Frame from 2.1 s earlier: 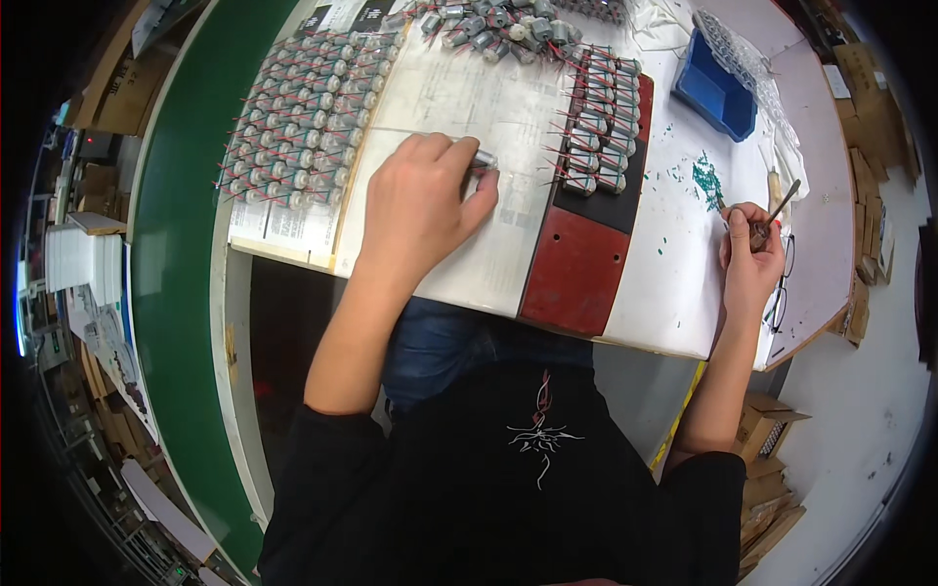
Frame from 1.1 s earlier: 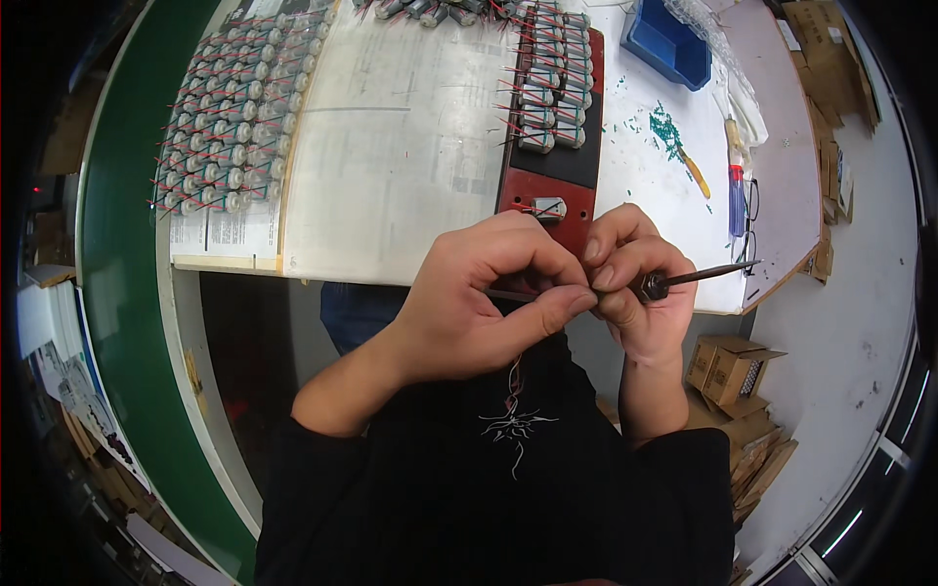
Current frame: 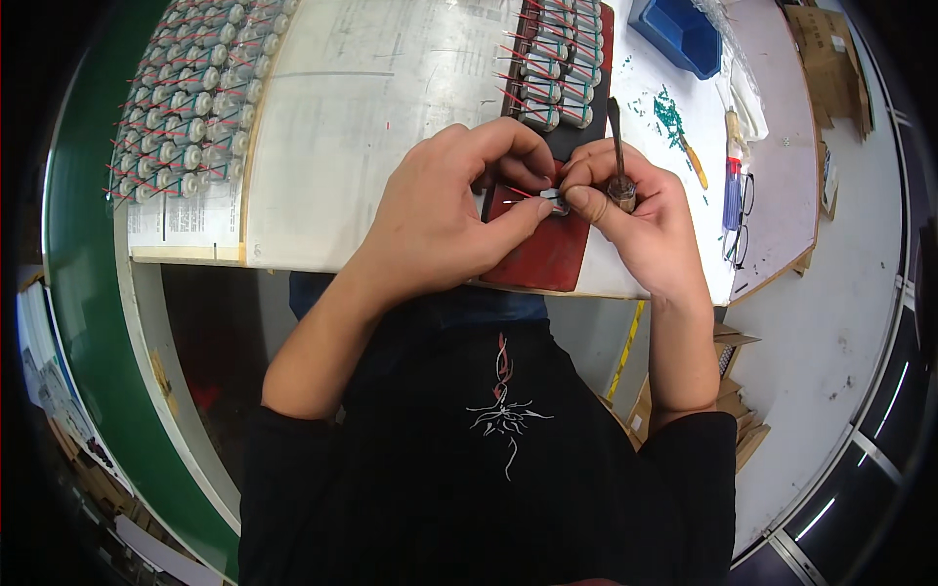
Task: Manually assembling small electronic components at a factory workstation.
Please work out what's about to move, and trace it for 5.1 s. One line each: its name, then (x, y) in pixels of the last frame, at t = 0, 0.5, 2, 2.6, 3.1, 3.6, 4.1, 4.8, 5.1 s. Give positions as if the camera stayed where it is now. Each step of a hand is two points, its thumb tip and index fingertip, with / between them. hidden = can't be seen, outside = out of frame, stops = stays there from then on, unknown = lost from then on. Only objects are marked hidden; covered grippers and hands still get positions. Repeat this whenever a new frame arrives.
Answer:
flat-head screwdriver: (620, 168) (625, 171) (586, 201) (581, 200) (577, 209) (710, 154) (672, 111) (691, 148) (660, 102)
small silver motor with wires: (553, 201) (554, 202) (557, 207) (557, 207) (555, 203) (549, 137) (540, 141) stops
small silver motor with wires: hidden hidden hidden hidden hidden hidden hidden (412, 149) (390, 114)
left hand: (538, 207)/(539, 172) (538, 207)/(538, 173) (550, 216)/(566, 190) (549, 217)/(563, 188) (545, 219)/(561, 187) (531, 156)/(545, 123) (441, 1)/outside (414, 174)/(390, 165) (393, 149)/(416, 120)
right hand: (566, 202)/(570, 194) (569, 200)/(575, 192) (591, 199)/(624, 206) (587, 199)/(618, 214) (588, 204)/(615, 217) (685, 143)/(686, 148) (661, 125)/(670, 129) (671, 135)/(677, 140) (646, 110)/(657, 106)

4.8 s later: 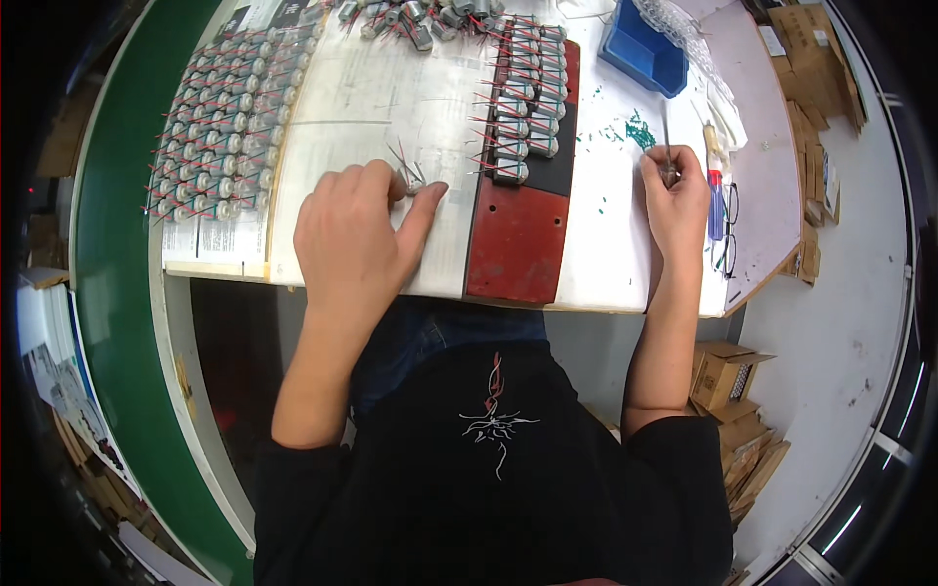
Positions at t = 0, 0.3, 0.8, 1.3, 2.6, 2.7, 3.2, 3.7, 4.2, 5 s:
flat-head screwdriver: (668, 164) (635, 124) (672, 149) (650, 236) (591, 205) stops
small silver motor with wires: (409, 185) (389, 155) (532, 240) hidden (540, 237) stops
left hand: (411, 206)/(391, 198) (393, 184)/(410, 159) (514, 255)/(522, 227) (567, 277)/(565, 265) (516, 238)/(523, 208) (520, 238)/(526, 209) (532, 246)/(534, 210) stops
right hand: (648, 154)/(655, 158) (622, 133)/(633, 128) (644, 150)/(647, 148) (598, 263)/(592, 249) (551, 238)/(557, 228) (549, 235)/(557, 227) (549, 231)/(558, 224) (555, 225)/(563, 224) (553, 234)/(563, 231) (550, 232)/(556, 229)

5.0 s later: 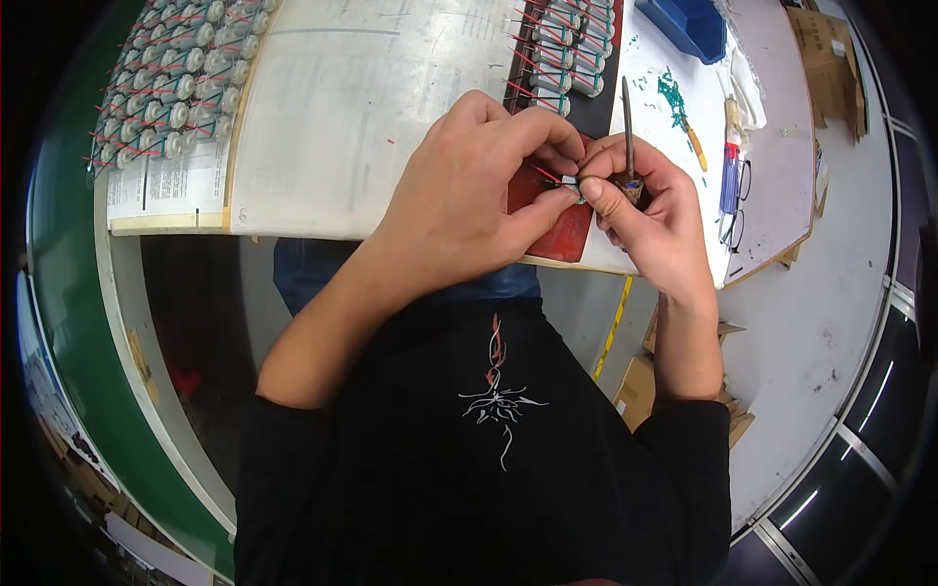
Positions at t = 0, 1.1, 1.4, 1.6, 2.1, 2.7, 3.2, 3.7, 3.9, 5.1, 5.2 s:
flat-head screwdriver: (630, 161) (597, 192) (584, 185) (582, 187) (578, 185) (581, 193) (581, 184) (644, 199) (612, 207) (715, 146) (703, 143)
small silver motor with wires: (572, 188) (574, 191) (575, 191) (574, 192) (574, 191) (570, 195) (572, 192) (574, 189) (575, 191) (588, 105) (588, 105)
left hand: (553, 198)/(566, 155) (561, 205)/(578, 175) (560, 200)/(580, 173) (558, 202)/(578, 175) (560, 201)/(579, 174) (557, 205)/(577, 177) (558, 203)/(578, 176) (558, 210)/(580, 168) (555, 210)/(577, 162) outside outside
right hand: (580, 183)/(586, 180) (608, 190)/(632, 197) (595, 178)/(625, 197) (591, 180)/(620, 202) (590, 175)/(622, 197) (587, 190)/(604, 211) (591, 175)/(614, 199) (600, 202)/(616, 204) (578, 202)/(585, 166) (696, 134)/(702, 131) (688, 140)/(698, 137)

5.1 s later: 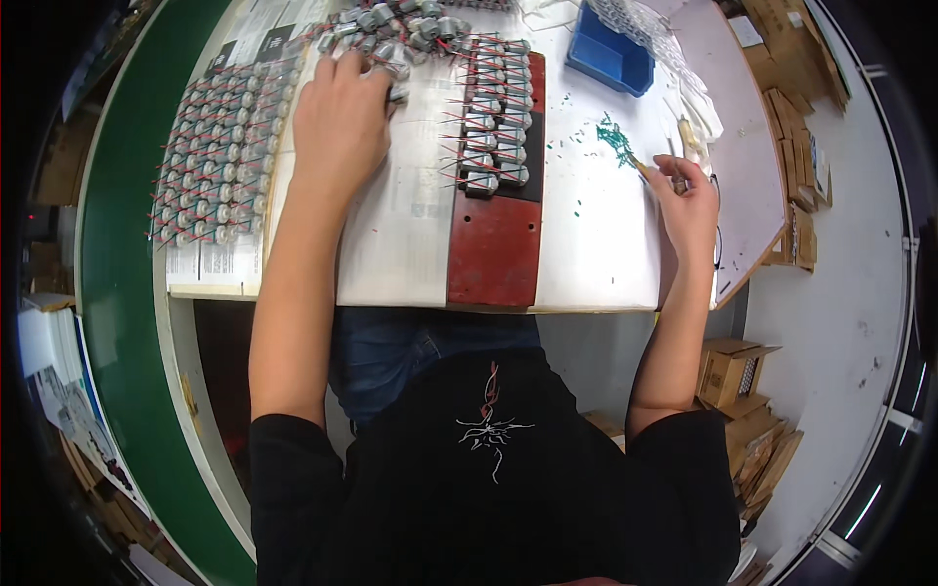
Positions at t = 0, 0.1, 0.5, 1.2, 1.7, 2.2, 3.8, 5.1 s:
flat-head screwdriver: (676, 173) (665, 174) (656, 179) (665, 188) (627, 273) (614, 199) (558, 203) (574, 214)
small silver motor with wires: (394, 95) (387, 105) (463, 238) (490, 232) (479, 231) (481, 231) (500, 240) (498, 252)
left hand: (382, 97)/(382, 84) (380, 111)/(377, 97) (439, 256)/(457, 218) (488, 244)/(493, 218) (531, 302)/(538, 285) (488, 248)/(486, 216) (493, 240)/(497, 214) (509, 260)/(512, 239)
right hand: (654, 167)/(661, 162) (649, 175)/(660, 169) (640, 184)/(649, 179) (625, 186)/(624, 182) (548, 288)/(548, 273) (558, 221)/(554, 209) (519, 230)/(522, 221) (553, 228)/(558, 227)

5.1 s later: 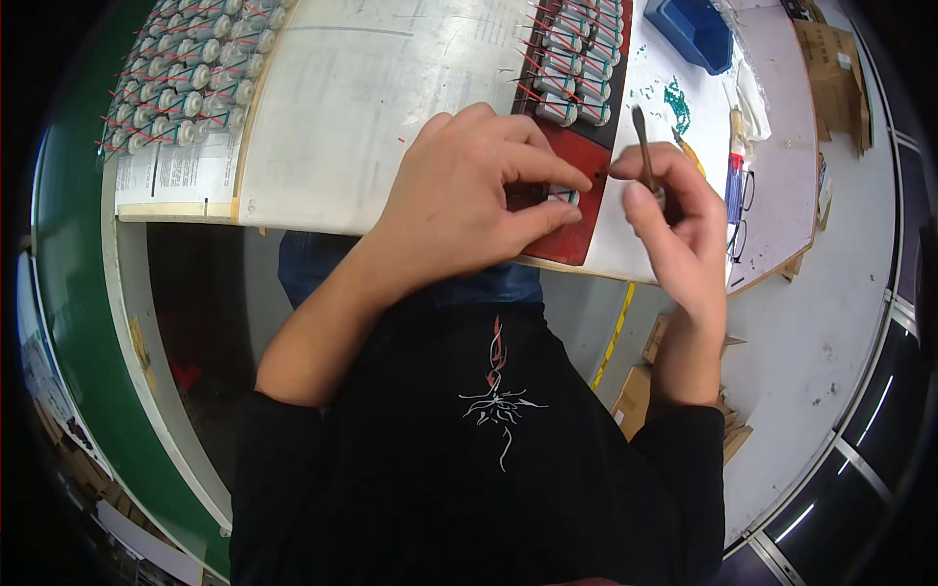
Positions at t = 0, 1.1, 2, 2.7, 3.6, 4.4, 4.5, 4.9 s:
flat-head screwdriver: (648, 173) (569, 195) (673, 205) (693, 256) (647, 198) (618, 167) (616, 171) (628, 183)
left hand: (562, 206)/(569, 182) (548, 213)/(569, 185) (554, 219)/(571, 188) (540, 221)/(566, 184) (549, 218)/(571, 178) (556, 215)/(574, 159) (549, 212)/(571, 159) (558, 216)/(570, 180)
right hand: (622, 182)/(624, 182) (583, 193)/(605, 212) (684, 212)/(652, 250) (719, 221)/(660, 324) (592, 214)/(598, 199) (575, 197)/(579, 184) (574, 196)/(578, 186) (585, 202)/(591, 197)

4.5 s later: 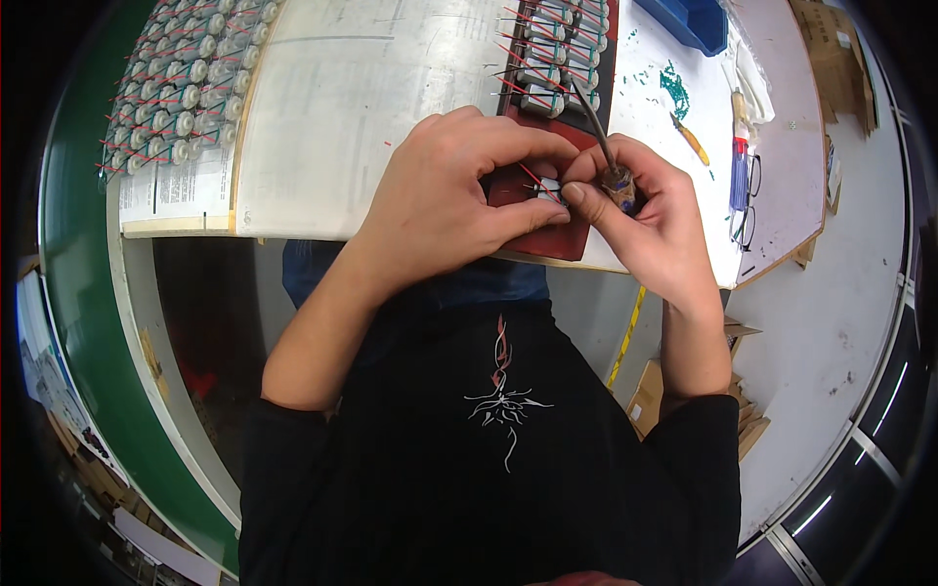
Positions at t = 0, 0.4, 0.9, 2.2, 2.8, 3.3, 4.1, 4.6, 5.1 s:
flat-head screwdriver: (610, 161) (623, 174) (597, 201) (563, 197) (562, 190) (561, 198) (561, 192) (661, 224) (633, 189)
left hand: (543, 208)/(562, 152) (552, 211)/(562, 174) (548, 210)/(560, 182) (543, 208)/(558, 179) (542, 206)/(562, 177) (538, 207)/(562, 181) (538, 205)/(561, 178) (549, 207)/(567, 176) (550, 215)/(573, 157)
right hand: (568, 190)/(572, 180) (579, 196)/(586, 190) (605, 203)/(619, 205) (580, 195)/(607, 214) (578, 185)/(604, 214) (577, 185)/(613, 227) (569, 187)/(605, 222) (647, 210)/(636, 233) (577, 209)/(584, 185)

